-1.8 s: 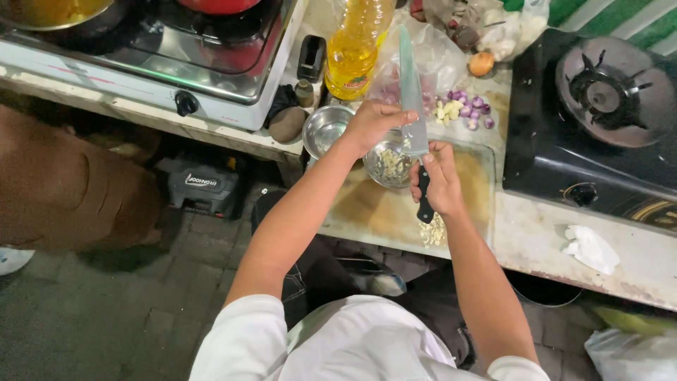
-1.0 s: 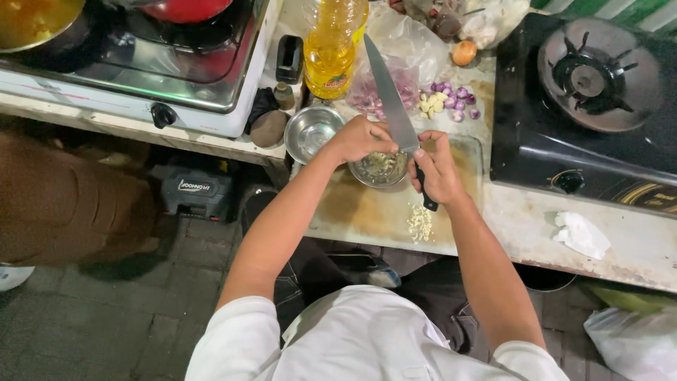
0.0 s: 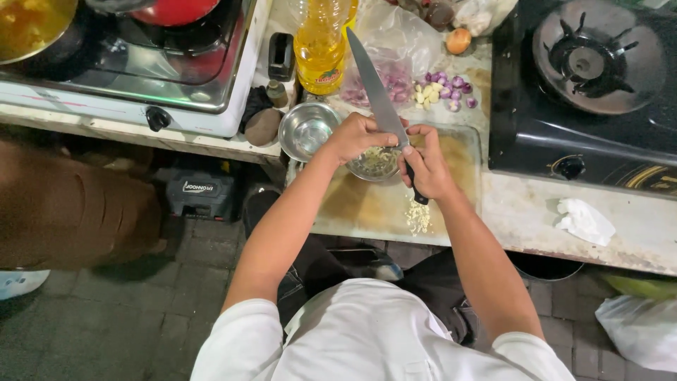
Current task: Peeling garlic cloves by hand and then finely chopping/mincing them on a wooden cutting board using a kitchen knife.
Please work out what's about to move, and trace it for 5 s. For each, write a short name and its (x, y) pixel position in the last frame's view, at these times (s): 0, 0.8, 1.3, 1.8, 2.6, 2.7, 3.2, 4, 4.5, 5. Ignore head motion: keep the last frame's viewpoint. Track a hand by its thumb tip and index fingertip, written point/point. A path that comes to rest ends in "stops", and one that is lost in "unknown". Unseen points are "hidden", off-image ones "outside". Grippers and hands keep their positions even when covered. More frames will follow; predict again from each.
black-handled kitchen knife: (385, 114) (483, 197) (454, 249) (423, 229) (416, 176) (402, 168) (435, 244) (386, 220) (399, 216) (398, 215)
small pile of minced garlic: (418, 215) (418, 215) (418, 215) hidden hidden hidden (370, 145) hidden hidden hidden
left hand: (403, 141)/(400, 136) (371, 147)/(371, 143) (414, 191)/(425, 183) (443, 202)/(431, 172) (431, 158)/(418, 126) (415, 140)/(399, 109) (343, 101)/(375, 87) (315, 113)/(363, 86) (307, 110)/(361, 83) (307, 120)/(355, 88)
right hand: (410, 147)/(410, 132) (492, 229)/(493, 221) (459, 271)/(455, 262) (418, 248)/(416, 243) (406, 230)/(409, 226) (400, 226)/(403, 216) (440, 277)/(438, 268) (396, 247)/(394, 242) (408, 244)/(406, 240) (406, 242)/(405, 238)

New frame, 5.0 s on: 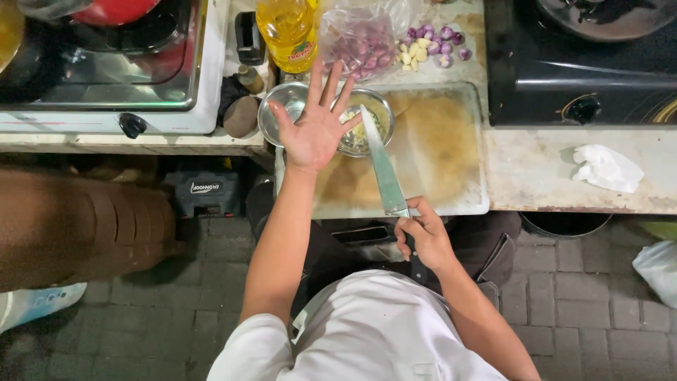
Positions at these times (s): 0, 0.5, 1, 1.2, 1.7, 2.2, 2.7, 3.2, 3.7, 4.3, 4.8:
black-handled kitchen knife: (389, 190) (395, 187) (394, 186) (387, 191) (398, 190) (409, 204) (440, 212) (448, 186) (473, 138) (480, 135) (477, 132)
left hand: (270, 104)/(318, 60) (267, 106)/(347, 79) (266, 120)/(351, 94) (268, 117)/(348, 90) (351, 139)/(362, 114) (362, 131)/(378, 128) (353, 121)/(349, 126) (356, 116)/(345, 117) (415, 62)/(421, 60) (430, 59)/(433, 51) (428, 171)/(431, 173)
right hand: (401, 219)/(400, 214) (411, 222)/(407, 212) (406, 216)/(400, 207) (402, 223)/(397, 215) (413, 222)/(405, 215) (416, 228)/(415, 215) (447, 252)/(450, 237) (452, 220)/(451, 207) (471, 168)/(472, 158) (475, 169)/(479, 158) (480, 183)/(480, 160)

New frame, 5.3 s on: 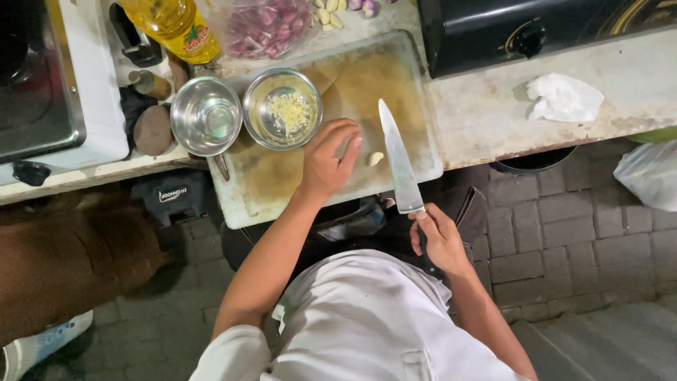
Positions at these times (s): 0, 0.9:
black-handled kitchen knife: (405, 185) (418, 149)
left hand: (362, 138)/(362, 132) (362, 169)/(377, 161)
right hand: (423, 211)/(410, 217) (420, 198)/(424, 184)

